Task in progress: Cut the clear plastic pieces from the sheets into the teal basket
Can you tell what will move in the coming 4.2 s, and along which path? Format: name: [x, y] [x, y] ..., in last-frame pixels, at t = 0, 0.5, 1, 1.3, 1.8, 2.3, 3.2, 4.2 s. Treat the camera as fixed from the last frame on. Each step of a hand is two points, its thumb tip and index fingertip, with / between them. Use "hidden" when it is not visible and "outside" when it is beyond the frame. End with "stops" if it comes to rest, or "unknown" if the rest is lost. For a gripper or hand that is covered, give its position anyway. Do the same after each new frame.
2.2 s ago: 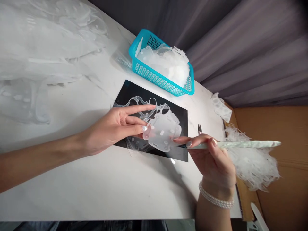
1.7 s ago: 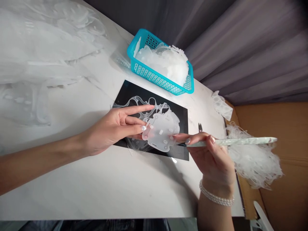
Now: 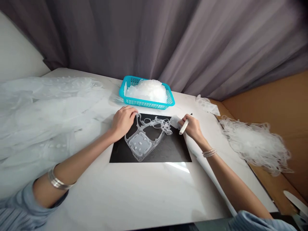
craft knife with white wrapped handle: [184, 127] [169, 141] [179, 155] [186, 134] [162, 138] [161, 145] [160, 146] [150, 148]
clear molded plastic piece: [140, 144] [138, 138] [134, 134] [132, 134] [130, 135] [130, 135] [130, 135] [126, 133]
stringy clear plastic sheet remnant: [155, 126] [147, 125] [150, 127] [147, 128] [147, 124] stops
left hand: [134, 113]/[137, 112] [139, 151]/[141, 150] [114, 141]/[128, 136] [138, 164]/[144, 150] [144, 164]/[145, 149] [141, 163]/[144, 150] [145, 161]/[142, 148] [142, 162]/[135, 152]
right hand: [179, 122]/[184, 123] [164, 133]/[165, 133] [167, 137]/[170, 142] [159, 127]/[153, 127] [144, 143]/[139, 145] [144, 145]/[136, 146] [144, 145]/[135, 144] [135, 145]/[126, 145]

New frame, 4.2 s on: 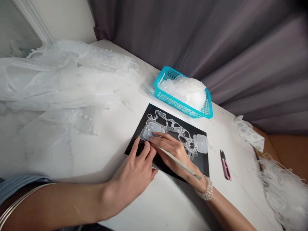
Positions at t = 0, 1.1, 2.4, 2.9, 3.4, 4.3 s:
craft knife with white wrapped handle: [174, 159] hidden [184, 162] [233, 191] [231, 189] [230, 167]
clear molded plastic piece: [153, 131] hidden [159, 149] [161, 149] [163, 150] [167, 144]
stringy clear plastic sheet remnant: [177, 130] [179, 137] [175, 129] stops
left hand: [156, 167]/[151, 151] [154, 159]/[149, 142] [166, 152]/[161, 161] [172, 145]/[178, 134] [168, 141]/[177, 136] [161, 136]/[167, 138]

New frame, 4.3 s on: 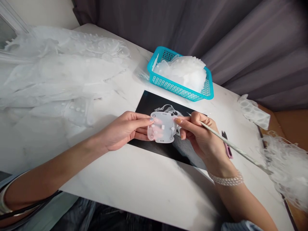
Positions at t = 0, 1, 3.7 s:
craft knife with white wrapped handle: [229, 142] [190, 152] [199, 119]
clear molded plastic piece: [163, 127] [158, 120] hidden
left hand: [156, 120]/[163, 122] [148, 115]/[150, 104] [48, 71]/[45, 54]
right hand: [176, 120]/[200, 129] [173, 131]/[189, 141] [193, 105]/[186, 116]

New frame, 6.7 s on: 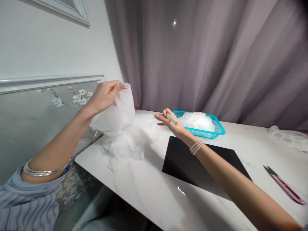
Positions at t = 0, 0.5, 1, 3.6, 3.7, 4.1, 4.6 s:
craft knife with white wrapped handle: [171, 119] [189, 106] [266, 86] [284, 154] [301, 153] outside [297, 140]
large clear molded plastic sheet: hidden [152, 81] [227, 134] [197, 157] [200, 153] stops
right hand: [156, 114]/[166, 115] [165, 102]/[176, 104] [213, 101]/[229, 94] [236, 149]/[269, 148] [242, 149]/[278, 151] [266, 152]/[304, 164] unknown

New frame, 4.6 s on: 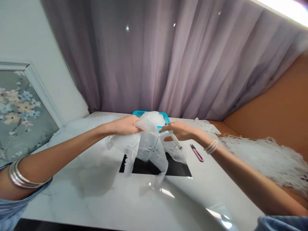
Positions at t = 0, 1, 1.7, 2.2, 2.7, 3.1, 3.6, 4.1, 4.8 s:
craft knife with white wrapped handle: [190, 126] [163, 133] [150, 131] [140, 121] [168, 113] [174, 120] [156, 134] [147, 141] [168, 125]
large clear molded plastic sheet: [144, 146] [150, 158] [143, 156] [140, 150] [131, 145] [130, 146] [120, 151] [120, 154] [91, 136]
rectangular section of clear molded plastic sheet: hidden hidden hidden hidden hidden [165, 141] [159, 149] [157, 156] [165, 141]
left hand: [141, 130]/[139, 133] [147, 134]/[144, 141] [143, 131]/[139, 138] [141, 124]/[138, 131] [140, 134]/[130, 134] [140, 133]/[128, 138] [140, 135]/[136, 139] [138, 137]/[130, 139] [100, 106]/[99, 105]

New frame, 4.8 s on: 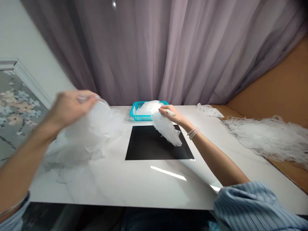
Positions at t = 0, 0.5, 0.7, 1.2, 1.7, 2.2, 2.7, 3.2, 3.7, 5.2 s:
craft knife with white wrapped handle: [169, 112] [160, 110] [158, 110] [171, 110] [174, 111] [191, 158] [191, 125] [174, 125] [171, 125] [164, 141]
large clear molded plastic sheet: [91, 128] [91, 140] [91, 143] hidden hidden hidden hidden hidden hidden hidden
rectangular section of clear molded plastic sheet: [166, 128] [159, 129] [160, 129] [153, 121] [145, 107] [154, 143] [159, 145] [152, 152] [151, 155] [151, 155]
right hand: [161, 110]/[166, 114] [152, 99]/[155, 105] [146, 100]/[150, 106] [156, 114]/[160, 115] [169, 106]/[170, 108] [183, 147]/[181, 147] [176, 124]/[175, 128] [164, 128]/[165, 134] [163, 129]/[162, 132] [163, 135]/[159, 135]

